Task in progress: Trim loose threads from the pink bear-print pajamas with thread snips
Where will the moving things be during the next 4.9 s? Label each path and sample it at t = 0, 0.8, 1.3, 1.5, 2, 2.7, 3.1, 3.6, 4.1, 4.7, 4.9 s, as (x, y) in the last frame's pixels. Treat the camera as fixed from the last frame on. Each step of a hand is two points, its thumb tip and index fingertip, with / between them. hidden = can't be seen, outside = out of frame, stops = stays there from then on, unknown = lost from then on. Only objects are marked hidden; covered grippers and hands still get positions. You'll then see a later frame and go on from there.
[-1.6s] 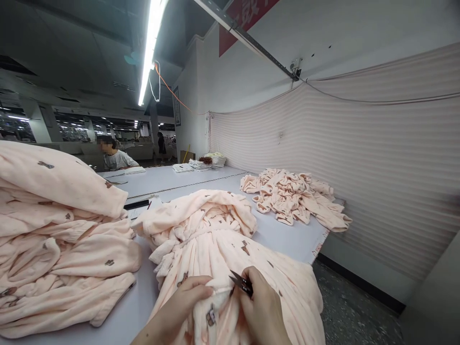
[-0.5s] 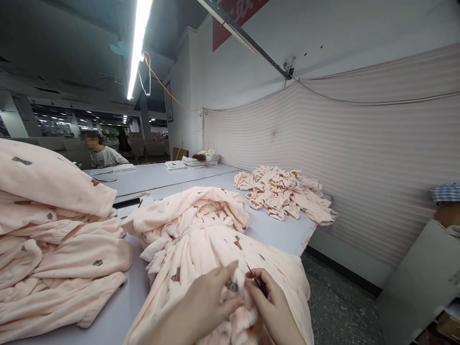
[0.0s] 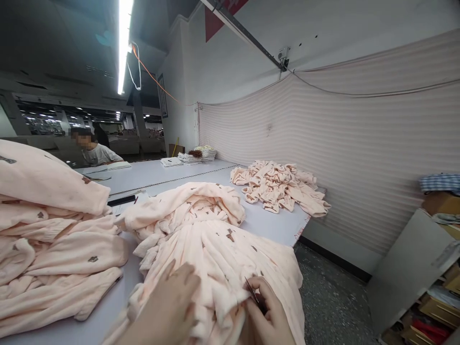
black thread snips: (256, 296) (242, 309) (232, 290) (234, 295) (240, 287) (267, 274) (261, 275) (240, 283) (241, 279) (235, 278) (261, 275)
left hand: (188, 302)/(198, 293) (212, 302)/(220, 294) (211, 282)/(215, 292) (212, 279)/(216, 294) (213, 285)/(223, 293) (227, 272)/(228, 276) (230, 294)/(233, 292) (212, 294)/(219, 281) (214, 276)/(221, 278) (219, 278)/(224, 282) (202, 255)/(209, 252)
right hand: (248, 295)/(244, 297) (244, 306)/(238, 295) (237, 296)/(229, 287) (232, 298)/(227, 285) (237, 293)/(232, 283) (263, 279)/(260, 277) (253, 275)/(249, 273) (239, 290)/(235, 287) (237, 286)/(232, 277) (234, 282)/(229, 276) (251, 272)/(252, 272)

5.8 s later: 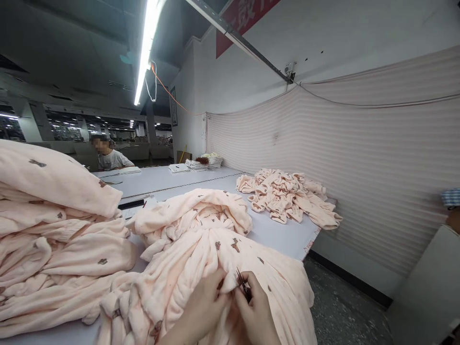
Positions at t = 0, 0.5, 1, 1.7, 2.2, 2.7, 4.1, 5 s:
black thread snips: (244, 287) (225, 294) (220, 291) (231, 272) (229, 278) (226, 274) (257, 259) (251, 264)
tied bundle of pink bear-print pajamas: (214, 247) (215, 245) (215, 244) (215, 242) (217, 242) (218, 241) (214, 237) (208, 237)
left hand: (225, 297)/(230, 294) (204, 274)/(203, 274) (206, 278)/(205, 272) (206, 271)/(209, 271) (206, 268)/(212, 273) (208, 264)/(214, 270) (171, 265)/(182, 262) (224, 307)/(219, 270)
right hand: (237, 288)/(237, 290) (219, 294)/(216, 284) (219, 292)/(215, 286) (232, 277)/(229, 276) (224, 277)/(219, 276) (227, 277)/(222, 273) (251, 261)/(253, 258) (238, 266)/(235, 261)

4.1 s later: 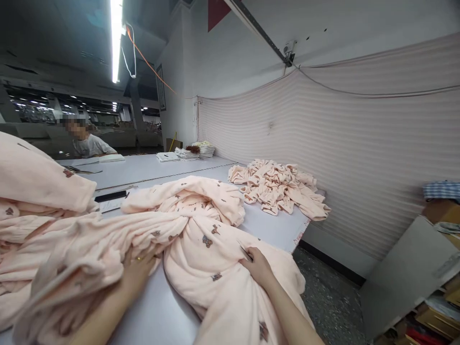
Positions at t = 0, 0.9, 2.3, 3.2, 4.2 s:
black thread snips: (247, 254) (240, 265) (231, 315) (228, 314) (225, 329)
tied bundle of pink bear-print pajamas: (201, 233) (192, 237) stops
left hand: (152, 265)/(165, 261) (206, 327)/(203, 275) (202, 343)/(201, 326) (189, 312)/(214, 306) (194, 318)/(209, 315)
right hand: (241, 257)/(243, 254) (226, 269)/(223, 261) (231, 324)/(221, 311) (228, 318)/(220, 308) (226, 333)/(219, 319)

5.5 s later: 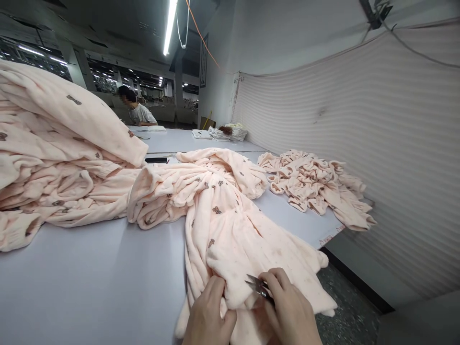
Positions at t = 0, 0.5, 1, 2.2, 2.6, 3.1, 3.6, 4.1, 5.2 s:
black thread snips: (259, 287) (254, 289) (248, 291) (248, 280) (248, 280) (261, 265) (245, 268) (261, 320) (274, 298)
tied bundle of pink bear-print pajamas: (226, 209) (223, 206) (220, 205) (221, 203) (221, 203) (219, 203) (221, 201) (228, 205) (233, 207)
left hand: (222, 306)/(229, 303) (223, 299)/(229, 288) (226, 300)/(239, 285) (225, 294)/(239, 281) (227, 294)/(240, 284) (228, 294)/(237, 281) (224, 278)/(229, 280) (216, 248)/(215, 264) (200, 243)/(203, 257)

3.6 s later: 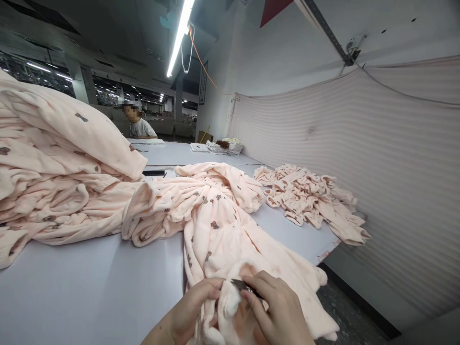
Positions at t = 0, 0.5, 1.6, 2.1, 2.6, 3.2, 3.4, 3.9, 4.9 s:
black thread snips: (246, 287) outside (276, 321) (279, 321) (287, 324) (283, 313) (275, 290) (257, 314) (238, 260)
tied bundle of pink bear-print pajamas: (221, 217) (228, 220) (233, 223) (232, 223) (236, 220) (235, 221) (234, 220) (236, 219) (227, 213)
left hand: (225, 298)/(230, 300) (217, 265)/(215, 283) (201, 260)/(203, 275) (222, 342)/(217, 315) (244, 325)/(252, 314) (243, 321)/(250, 304) (245, 317)/(257, 314) (241, 290)/(256, 290) (210, 248)/(217, 240)
right hand: (249, 296)/(242, 285) outside/(253, 331) (264, 336)/(257, 315) (273, 328)/(270, 331) (291, 329)/(279, 309) (283, 324)/(275, 305) (279, 300)/(270, 292) (266, 320)/(257, 302) (236, 259)/(234, 257)

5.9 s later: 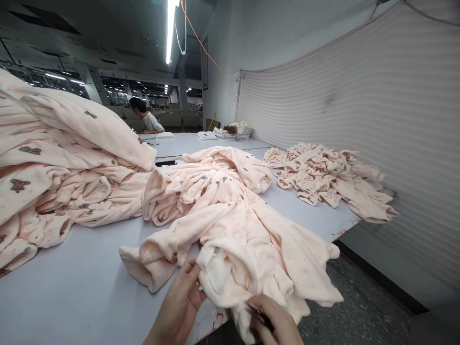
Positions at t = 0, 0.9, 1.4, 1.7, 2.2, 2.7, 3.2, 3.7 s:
black thread snips: (259, 316) (259, 297) (263, 285) (256, 288) (257, 285) (280, 266) (280, 275) (265, 287)
left hand: (198, 261)/(203, 254) (234, 303)/(240, 302) (235, 279)/(237, 288) (234, 281)/(239, 286) (236, 279)/(238, 289) (225, 290)/(220, 301) (229, 280)/(235, 279) (227, 290)/(231, 302)
right hand: (255, 319)/(247, 314) (263, 299)/(256, 293) (263, 290)/(258, 284) (255, 290)/(249, 284) (258, 285)/(253, 281) (268, 267)/(271, 278) (280, 278)/(270, 264) (265, 293)/(257, 273)

